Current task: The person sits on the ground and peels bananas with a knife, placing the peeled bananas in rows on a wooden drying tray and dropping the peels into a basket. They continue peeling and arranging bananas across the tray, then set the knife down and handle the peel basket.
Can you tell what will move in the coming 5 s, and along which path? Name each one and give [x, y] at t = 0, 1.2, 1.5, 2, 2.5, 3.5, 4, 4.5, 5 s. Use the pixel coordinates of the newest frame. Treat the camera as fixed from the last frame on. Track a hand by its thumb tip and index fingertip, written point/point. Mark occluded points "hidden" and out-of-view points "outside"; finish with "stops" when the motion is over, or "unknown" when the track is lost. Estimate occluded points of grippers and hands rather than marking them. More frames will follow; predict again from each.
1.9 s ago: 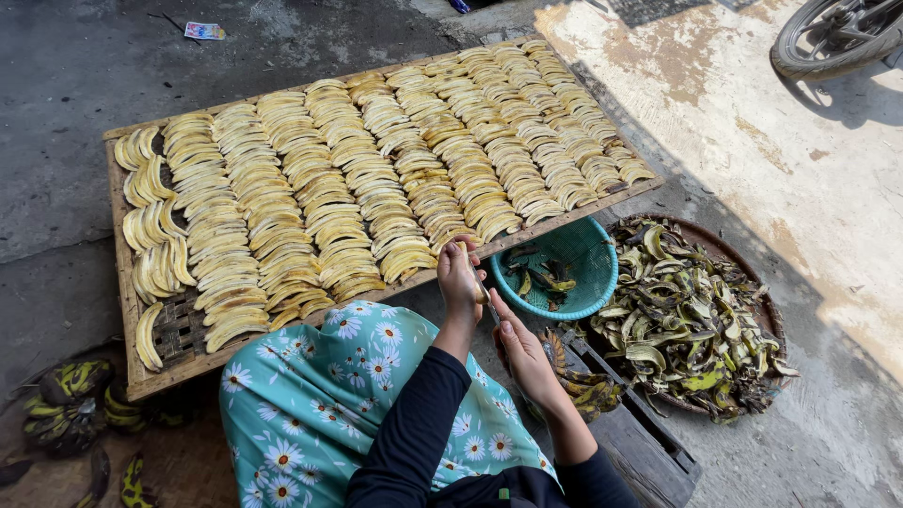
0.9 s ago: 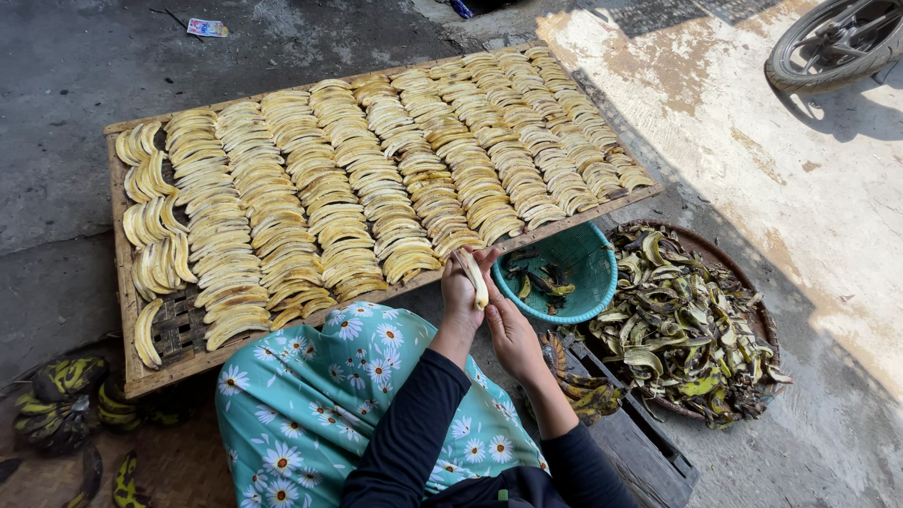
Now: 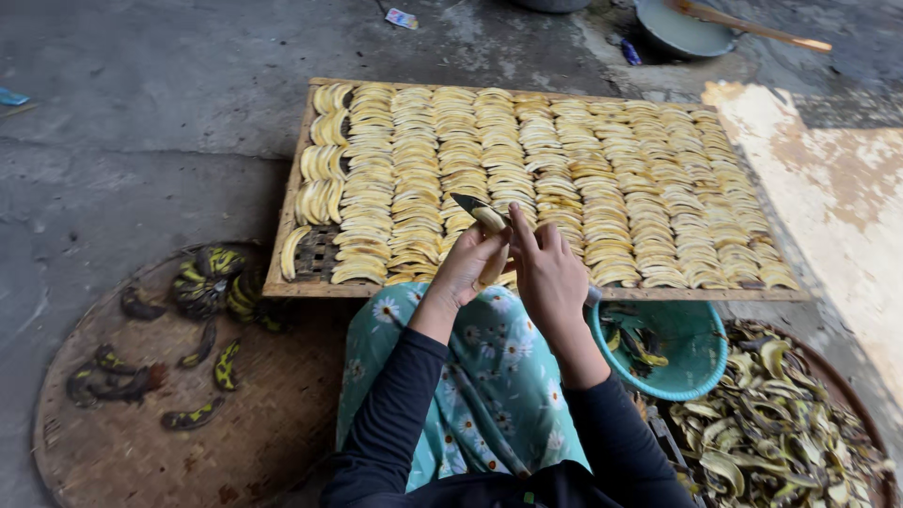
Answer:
kitchen knife with dark handle: [497, 220] [435, 182] [436, 183] [440, 181] [443, 183] outside outside outside [682, 507]
peeled banana: [494, 243] [307, 240] [305, 240] [307, 235] [310, 246] stops
small ripe banana: hidden hidden hidden hidden hidden hidden [619, 455] [606, 398] [665, 419]
banana bunch on a curved stalk: [649, 461] [649, 461] [649, 461] [649, 461] [649, 461] [649, 461] [627, 460] [626, 445] [633, 445]
left hand: [504, 230]/[512, 223] [297, 251]/[294, 247] [297, 248]/[294, 247] [286, 229]/[288, 229] [318, 264]/[295, 245] [443, 177]/[429, 133] [595, 487]/[615, 467] [611, 413]/[591, 401] [648, 425]/[678, 405]
right hand: [513, 254]/[516, 206] [440, 203]/[451, 169] [440, 203]/[452, 169] [442, 202]/[454, 171] [444, 202]/[457, 173] outside outside outside [699, 476]/[718, 449]

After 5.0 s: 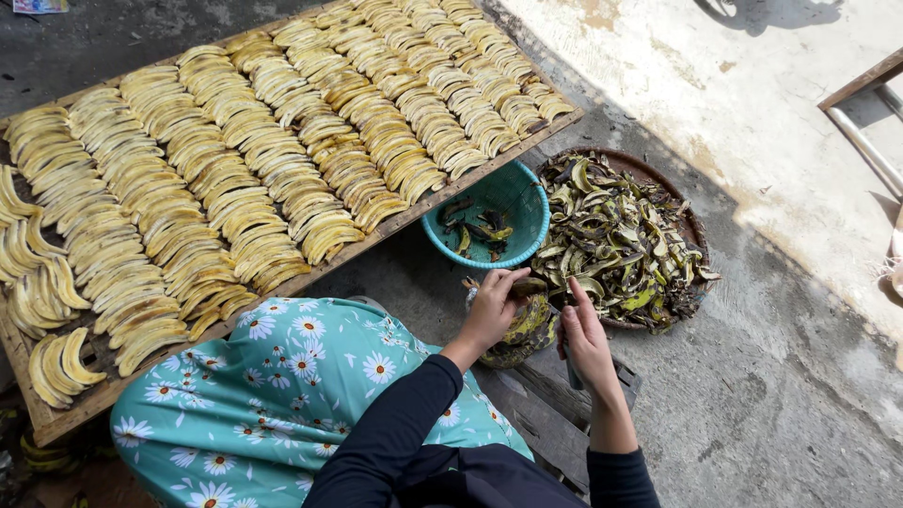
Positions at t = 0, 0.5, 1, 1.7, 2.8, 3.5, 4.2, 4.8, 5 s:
kitchen knife with dark handle: [569, 343] [524, 272] [539, 283] [491, 220] [499, 209] [477, 226] [585, 214] [513, 230] [547, 220]
small ripe banana: [525, 285] [509, 272] [492, 252] [474, 234] [434, 222] [433, 222] [466, 237] [467, 239] [477, 236]
left hand: [516, 298]/[527, 268] [509, 281]/[514, 265] [483, 249]/[478, 224] [487, 245]/[483, 228] [443, 221]/[425, 206] [454, 229]/[443, 212] [456, 219]/[478, 230] [495, 244]/[492, 230] [485, 233]/[483, 223]
right hand: [567, 312]/[573, 281] [529, 287]/[534, 267] [553, 264]/[532, 274] [475, 240]/[482, 214] [481, 246]/[501, 213] [477, 237]/[480, 223] [557, 224]/[556, 217] [501, 247]/[494, 249] [534, 232]/[530, 237]

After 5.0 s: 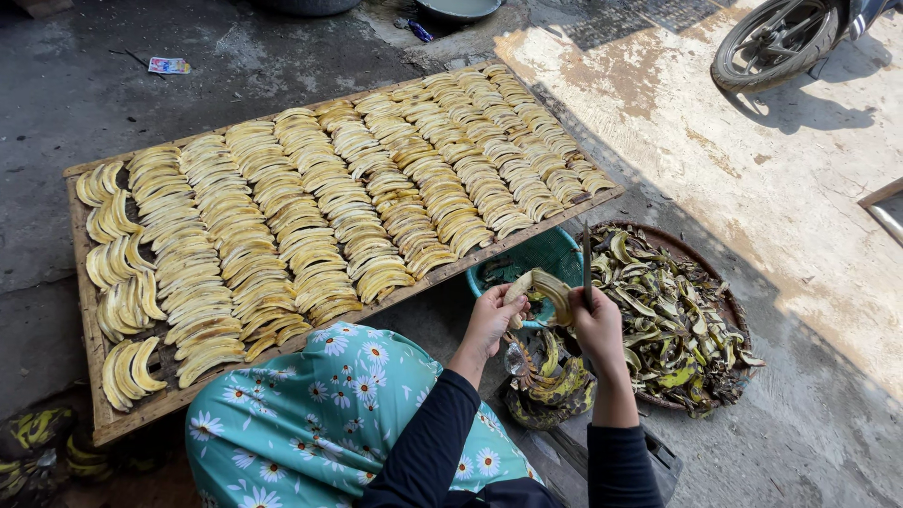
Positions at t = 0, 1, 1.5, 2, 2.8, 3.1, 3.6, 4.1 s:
kitchen knife with dark handle: [587, 285] [530, 318] [492, 341] [490, 340] [477, 315] [320, 248] [210, 271] [257, 236]
small ripe banana: [518, 294] [490, 304] [471, 301] [471, 301] [468, 296] [360, 271] [165, 342] [183, 350]
left hand: [526, 291]/[524, 281] [469, 262]/[481, 253] [455, 264]/[469, 261] [451, 266]/[466, 263] [454, 275]/[458, 264] [323, 247]/[331, 223] [174, 315]/[186, 313] [187, 359]/[172, 359]
right hand: [573, 295]/[569, 300] [515, 315]/[514, 303] [500, 346]/[487, 317] [491, 343]/[483, 314] [472, 315]/[467, 280] [368, 280]/[350, 245] [228, 283]/[179, 245] [264, 248]/[251, 209]

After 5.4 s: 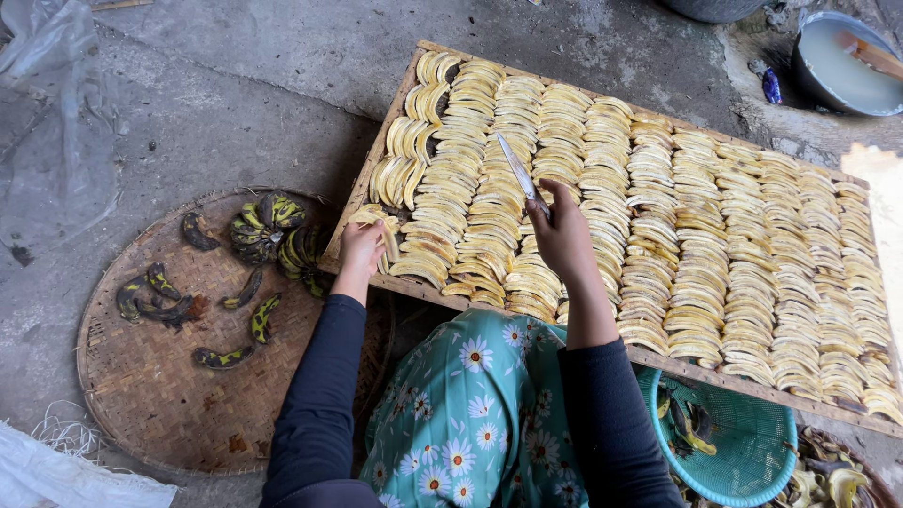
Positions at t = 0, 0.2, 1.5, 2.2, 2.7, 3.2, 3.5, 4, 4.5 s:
kitchen knife with dark handle: [531, 190] [520, 215] [524, 211] [524, 212] [527, 212] [776, 431] outside outside outside
small ripe banana: [375, 226] [417, 223] [349, 271] [354, 256] [358, 257] [344, 250] stops
small ripe banana: hidden hidden hidden hidden hidden hidden hidden [649, 496] outside
left hand: [383, 218]/[381, 212] [423, 210]/[423, 208] [338, 281]/[345, 264] [361, 237]/[332, 214] [355, 243]/[340, 230] [458, 192]/[439, 153] [765, 450]/[798, 413] outside outside
right hand: [527, 204]/[543, 185] [490, 215]/[505, 203] [499, 221]/[505, 204] [502, 222]/[509, 204] [503, 218]/[511, 199] [745, 422]/[759, 403] outside outside outside

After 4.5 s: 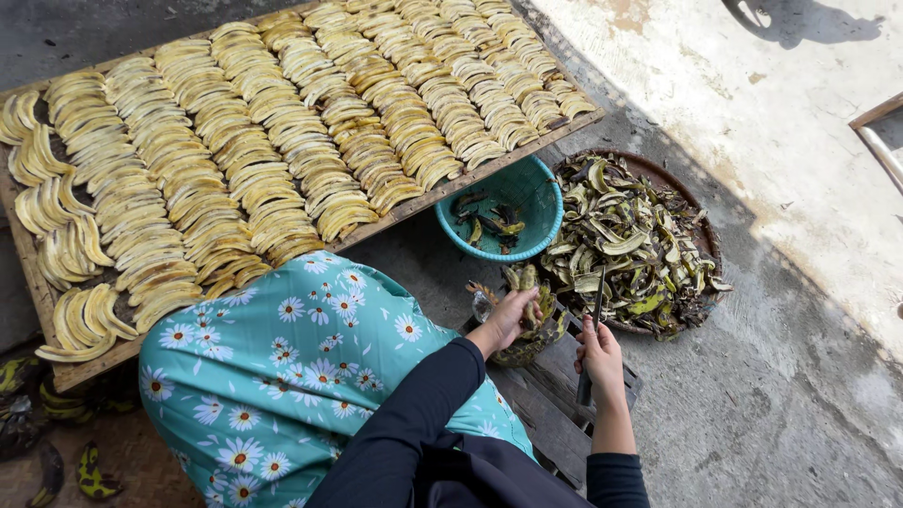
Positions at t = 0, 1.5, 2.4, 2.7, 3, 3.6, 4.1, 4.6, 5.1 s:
kitchen knife with dark handle: [594, 332] [640, 238] [570, 241] [651, 223] [528, 214] [572, 247] [569, 229] [537, 230] [628, 208]
small ripe banana: [529, 296] [483, 221] [483, 223] [475, 220] [506, 228] [478, 227] [484, 223] [505, 232] [502, 225]
left hand: [543, 288]/[540, 294] [484, 222]/[488, 207] [485, 221]/[481, 206] [486, 218]/[475, 197] [520, 234]/[519, 218] [462, 216]/[467, 204] [473, 208]/[479, 198] [516, 236]/[508, 215] [519, 235]/[509, 196]
right hand: [587, 320]/[579, 322] [644, 231]/[650, 234] [555, 240]/[552, 249] [628, 224]/[655, 211] [511, 226]/[516, 213] [556, 239]/[555, 242] [546, 230]/[555, 209] [528, 243]/[524, 239] [600, 210]/[614, 200]

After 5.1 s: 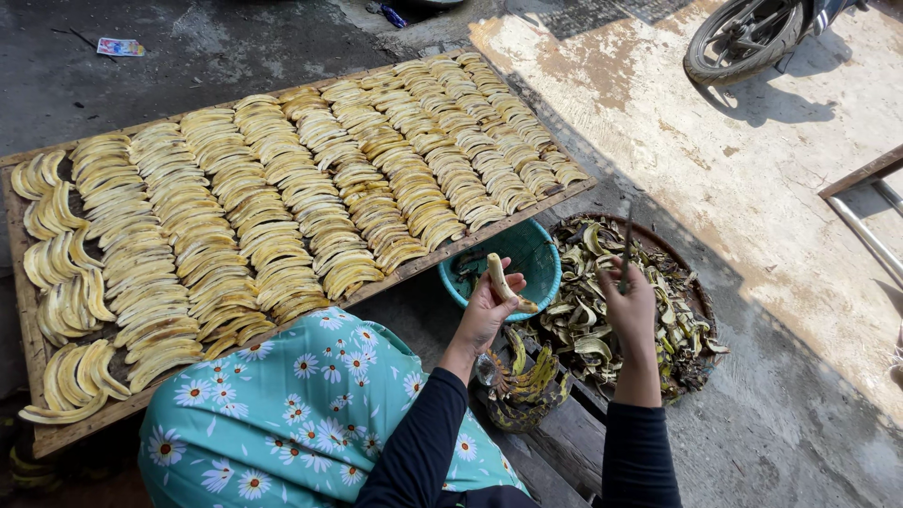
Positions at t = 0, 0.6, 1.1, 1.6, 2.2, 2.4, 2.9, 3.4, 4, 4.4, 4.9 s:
kitchen knife with dark handle: [625, 271] [557, 288] [593, 281] [512, 250] [341, 272] [326, 269] [314, 257] [312, 241] [218, 198] [273, 191] [211, 230]
small ripe banana: [504, 285] [511, 285] [533, 308] [458, 251] [332, 238] [318, 242] [302, 232] [313, 236] [206, 215] [101, 270] [176, 276]
left hand: [520, 295]/[511, 257] [511, 289]/[496, 253] [521, 303]/[546, 295] [420, 218]/[422, 208] [288, 195]/[305, 191] [267, 197]/[285, 186] [261, 203]/[276, 196] [283, 208]/[288, 199] [208, 195]/[227, 192] [104, 255]/[99, 242] [166, 254]/[162, 252]
right hand: [598, 272]/[610, 263] [539, 305]/[535, 305] [578, 283]/[575, 278] [479, 251]/[482, 247] [355, 278]/[339, 243] [340, 276]/[321, 243] [325, 268]/[309, 234] [317, 248]/[296, 218] [235, 216]/[207, 169] [256, 184]/[258, 185] [183, 246]/[189, 247]

